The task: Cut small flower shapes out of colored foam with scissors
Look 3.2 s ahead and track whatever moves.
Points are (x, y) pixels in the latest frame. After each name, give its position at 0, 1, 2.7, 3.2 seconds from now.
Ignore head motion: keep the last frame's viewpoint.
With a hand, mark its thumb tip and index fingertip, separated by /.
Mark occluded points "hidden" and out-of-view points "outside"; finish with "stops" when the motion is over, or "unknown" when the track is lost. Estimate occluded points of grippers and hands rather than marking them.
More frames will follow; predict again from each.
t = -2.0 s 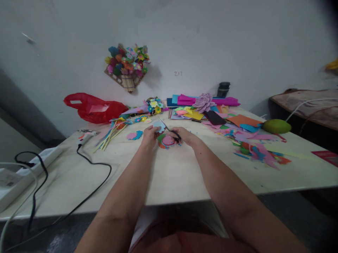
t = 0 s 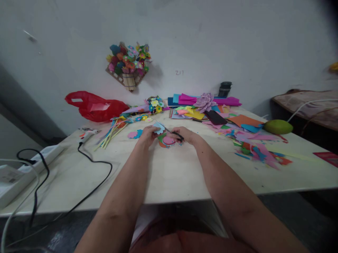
right hand: (168, 136)/(172, 138) (169, 138)/(171, 138) (168, 131)/(170, 132) (166, 129)/(170, 133)

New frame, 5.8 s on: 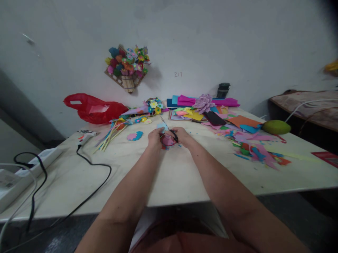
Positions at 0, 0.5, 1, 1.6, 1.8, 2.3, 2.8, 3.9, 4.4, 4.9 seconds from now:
black-handled scissors: (170, 129) (174, 128) (176, 124) (178, 122) (178, 122) (177, 124) (176, 125) (175, 137) stops
light blue foam flower piece: (164, 127) (162, 127) (165, 129) (167, 132) (169, 132) (169, 132) (165, 128) (155, 128) (160, 129) (161, 129)
left hand: (164, 128)/(161, 129) (163, 128)/(159, 129) (166, 129)/(163, 128) (169, 133)/(167, 132) (170, 135)/(168, 133) (170, 135)/(169, 133) (166, 131)/(162, 131) (157, 129)/(153, 129) (159, 130)/(157, 129) (160, 130)/(159, 129)
right hand: (164, 133)/(169, 135) (166, 131)/(171, 131) (169, 127)/(173, 127) (173, 127)/(175, 124) (172, 128)/(174, 123) (173, 131)/(173, 124) (170, 130)/(173, 127) (174, 143)/(176, 142) (172, 144)/(174, 143) (172, 144)/(174, 143)

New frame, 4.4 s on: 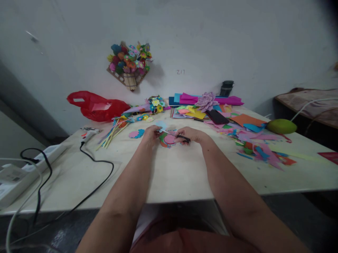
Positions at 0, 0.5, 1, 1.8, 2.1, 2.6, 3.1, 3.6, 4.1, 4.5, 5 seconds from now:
black-handled scissors: (176, 136) (176, 136) (175, 136) (175, 136) (174, 135) (173, 138) (175, 131) (172, 130) stops
light blue foam flower piece: (162, 127) (162, 127) (162, 127) (163, 127) (162, 127) (158, 124) (155, 122) (159, 122) stops
right hand: (174, 142)/(176, 141) (174, 142)/(175, 141) (173, 141)/(175, 141) (173, 141)/(175, 140) (172, 142)/(174, 141) (172, 145)/(175, 143) (173, 136)/(177, 138) (169, 132)/(172, 135) stops

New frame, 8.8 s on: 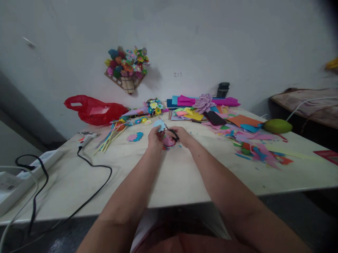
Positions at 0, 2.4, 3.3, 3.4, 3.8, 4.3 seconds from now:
black-handled scissors: (168, 129) (167, 131) (176, 124) stops
light blue foam flower piece: (160, 125) hidden (165, 130) (166, 131) (167, 131) (165, 128)
right hand: (165, 132)/(167, 135) (160, 132)/(163, 135) (170, 127)/(173, 125) (170, 127)/(173, 124) (171, 128)/(174, 124) (171, 130)/(172, 127)

